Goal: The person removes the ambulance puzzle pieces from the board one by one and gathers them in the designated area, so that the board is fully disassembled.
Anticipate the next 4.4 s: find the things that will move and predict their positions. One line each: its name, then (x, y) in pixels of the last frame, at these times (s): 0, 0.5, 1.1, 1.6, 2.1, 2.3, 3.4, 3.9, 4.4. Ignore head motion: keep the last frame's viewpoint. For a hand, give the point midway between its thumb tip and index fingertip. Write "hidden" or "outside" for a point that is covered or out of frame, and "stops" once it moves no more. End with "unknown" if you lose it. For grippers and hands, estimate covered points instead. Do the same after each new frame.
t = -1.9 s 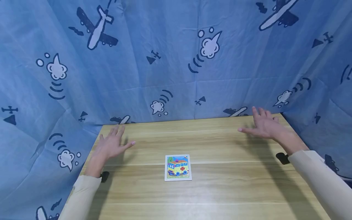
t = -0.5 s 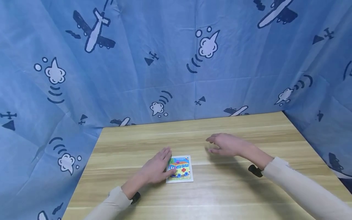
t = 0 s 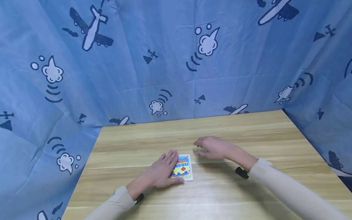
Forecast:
blue puzzle piece with orange stripe: (185, 159) (185, 159) (184, 159) (185, 159) (184, 159) (184, 159) (185, 158) (186, 157) (195, 151)
right hand: (202, 149) (194, 154) (191, 160) (191, 160) (191, 160) (192, 159) (192, 158) (192, 156) (203, 149)

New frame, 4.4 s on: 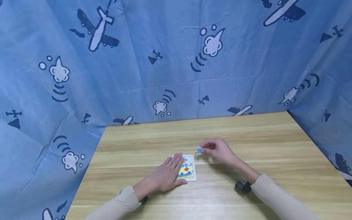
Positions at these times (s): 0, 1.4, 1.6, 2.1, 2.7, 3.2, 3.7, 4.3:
blue puzzle piece with orange stripe: (199, 152) (248, 151) stops
right hand: (207, 150) (256, 148) (257, 149) (257, 150) (257, 150) (254, 143) (235, 140) (214, 141)

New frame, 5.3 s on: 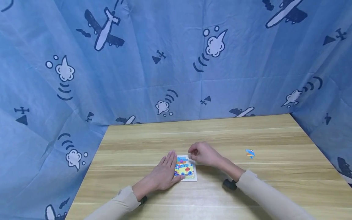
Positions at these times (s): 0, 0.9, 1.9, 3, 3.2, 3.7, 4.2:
blue puzzle piece with pink spot: (182, 160) (181, 159) (181, 159) (181, 158) (181, 158) (183, 156) (191, 149)
right hand: (195, 155) (190, 160) (190, 159) (190, 159) (191, 159) (192, 156) (201, 149)

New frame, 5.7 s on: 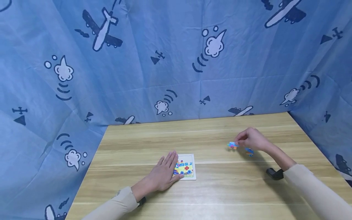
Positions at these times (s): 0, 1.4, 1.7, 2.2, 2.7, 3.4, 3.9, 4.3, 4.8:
blue puzzle piece with pink spot: (233, 145) (238, 149) stops
right hand: (241, 143) (246, 149) (245, 149) (242, 145) (226, 141) (203, 148) (189, 155) (184, 159) (183, 160)

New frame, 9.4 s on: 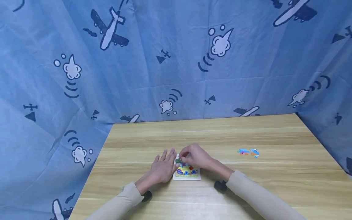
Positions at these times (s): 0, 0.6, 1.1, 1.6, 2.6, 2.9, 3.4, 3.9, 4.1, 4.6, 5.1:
green puzzle piece: (179, 161) (177, 159) (176, 141) (189, 140) (216, 141) (225, 142) (230, 148) (232, 151) stops
right hand: (186, 159) (184, 156) (183, 139) (199, 138) (226, 139) (234, 140) (238, 146) (239, 150) (240, 150) (240, 150) (238, 145)

